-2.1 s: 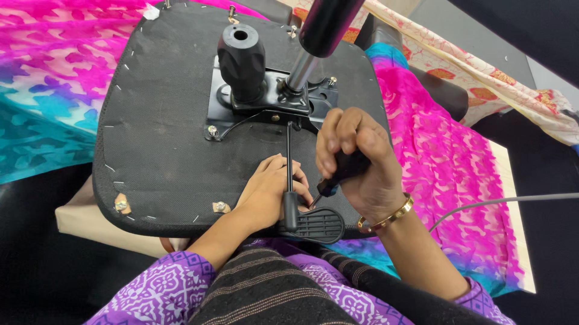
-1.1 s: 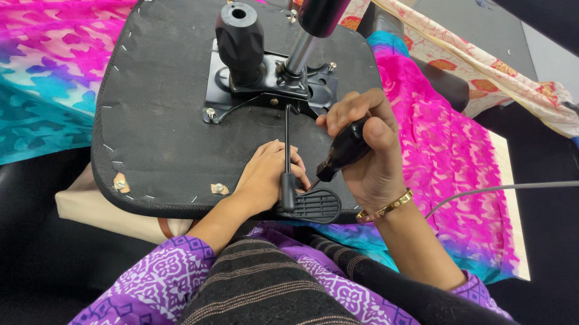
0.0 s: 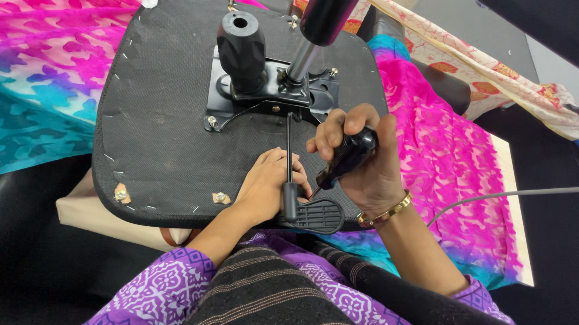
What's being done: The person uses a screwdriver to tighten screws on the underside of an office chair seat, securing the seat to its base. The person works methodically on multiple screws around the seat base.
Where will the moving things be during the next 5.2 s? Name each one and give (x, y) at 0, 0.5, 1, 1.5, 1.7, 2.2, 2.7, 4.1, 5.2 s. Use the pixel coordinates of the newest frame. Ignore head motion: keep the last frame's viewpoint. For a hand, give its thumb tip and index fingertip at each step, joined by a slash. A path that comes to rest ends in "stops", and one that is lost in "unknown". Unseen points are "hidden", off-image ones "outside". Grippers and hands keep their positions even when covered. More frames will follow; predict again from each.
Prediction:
black-handled screwdriver: (345, 159) (344, 150) (339, 153) (343, 149) (346, 147) stops
right hand: (393, 122)/(353, 139) (388, 119)/(361, 122) (374, 131)/(350, 128) (385, 123)/(358, 113) (396, 114)/(358, 107) (394, 114)/(356, 104) (395, 114)/(361, 100) (392, 116)/(359, 102) (396, 119)/(366, 92)

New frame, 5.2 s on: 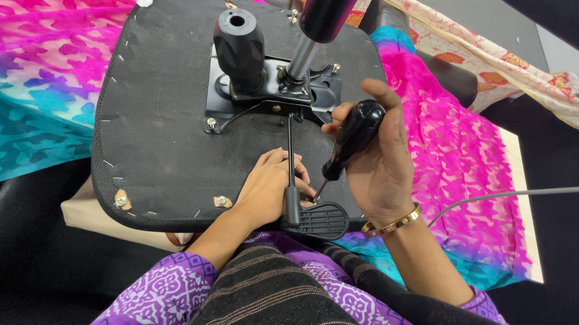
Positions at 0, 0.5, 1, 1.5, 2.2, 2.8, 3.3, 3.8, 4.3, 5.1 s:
right hand: (398, 116)/(366, 89) (392, 107)/(349, 99) (378, 111)/(381, 73) (399, 110)/(372, 106) (390, 102)/(368, 99) (400, 101)/(367, 91) (400, 100)/(364, 96) (395, 99)/(358, 99) (394, 97)/(365, 107) (397, 94)/(360, 103)

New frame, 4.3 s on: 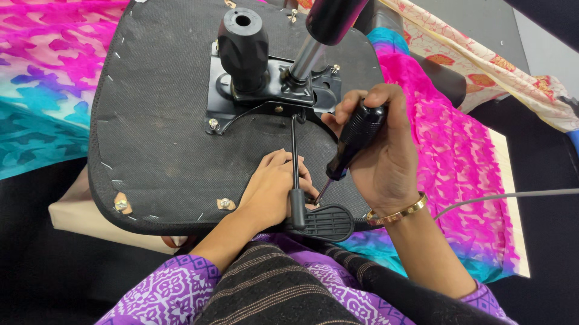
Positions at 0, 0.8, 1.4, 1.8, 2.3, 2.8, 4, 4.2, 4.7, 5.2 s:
black-handled screwdriver: (352, 143) (353, 142) (359, 145) (359, 161) (347, 163) (355, 159) (356, 156) (354, 154) (356, 156) (357, 162)
left hand: (314, 208)/(313, 197) (316, 206)/(314, 196) (314, 207)/(314, 196) (314, 210)/(314, 198) (309, 206)/(310, 197) (311, 205)/(313, 195) (312, 200)/(308, 200) (314, 198)/(311, 199) (322, 198)/(309, 197) (328, 196)/(312, 197)
right hand: (403, 103)/(372, 111) (404, 100)/(367, 107) (410, 113)/(373, 114) (407, 109)/(377, 146) (389, 113)/(361, 146) (393, 129)/(374, 140) (394, 131)/(354, 130) (387, 129)/(348, 128) (400, 121)/(356, 124) (402, 101)/(373, 141)

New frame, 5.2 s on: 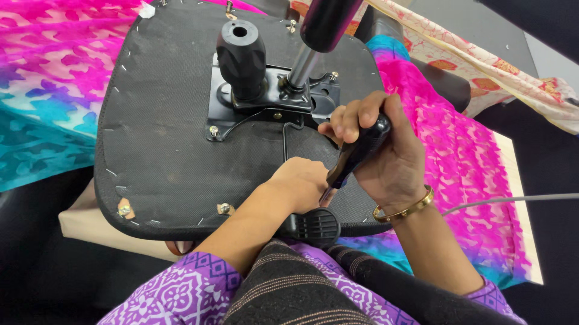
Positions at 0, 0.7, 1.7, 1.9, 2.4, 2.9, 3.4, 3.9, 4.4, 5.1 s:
black-handled screwdriver: (355, 153) (344, 161) (345, 159) (350, 163) (346, 164) (349, 162) (360, 150) (331, 166) stops
left hand: (330, 193)/(315, 195) (322, 191)/(322, 191) (313, 204)/(311, 203) (312, 206)/(309, 204) (319, 198)/(305, 199) (320, 193)/(313, 196) (312, 190)/(316, 191) stops
right hand: (396, 92)/(370, 132) (378, 125)/(352, 140) (403, 125)/(367, 129) (410, 127)/(371, 138) (385, 129)/(376, 128) (377, 124)/(375, 121) (412, 115)/(387, 120) (359, 135)/(351, 135) (382, 130)/(342, 127) (365, 135)/(355, 125)

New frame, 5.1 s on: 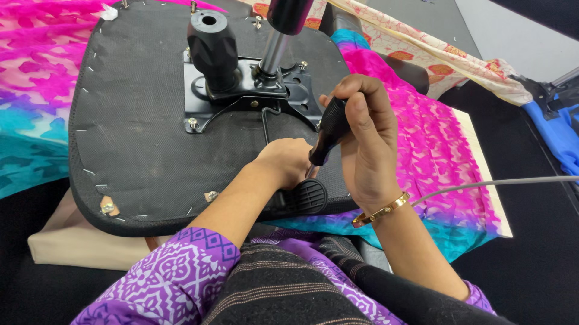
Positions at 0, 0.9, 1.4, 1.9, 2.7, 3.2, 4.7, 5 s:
black-handled screwdriver: (329, 132) (330, 131) (339, 126) (345, 122) (339, 126) (339, 128) (347, 124) (337, 127)
right hand: (355, 100)/(345, 93) (354, 92)/(346, 86) (364, 82)/(354, 82) (389, 81)/(360, 85) (374, 89)/(353, 85) (381, 96)/(351, 100) (395, 91)/(372, 86) (358, 101)/(354, 83)

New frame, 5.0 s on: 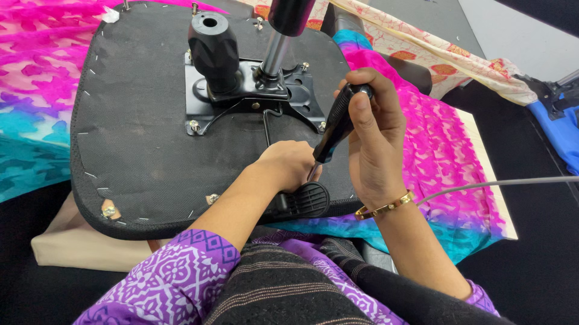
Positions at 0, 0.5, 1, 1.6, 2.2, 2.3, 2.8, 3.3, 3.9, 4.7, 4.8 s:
black-handled screwdriver: (337, 126) (333, 128) (329, 136) (338, 141) (346, 127) (347, 125) (340, 129) (332, 130) (338, 131) (339, 139) (344, 137)
right hand: (359, 101)/(354, 82) (372, 101)/(345, 91) (350, 112)/(336, 103) (385, 99)/(341, 117) (390, 92)/(360, 87) (394, 92)/(362, 86) (388, 89)/(353, 100) (356, 100)/(338, 90) (387, 87)/(347, 105) (379, 113)/(345, 95) (394, 104)/(350, 89)

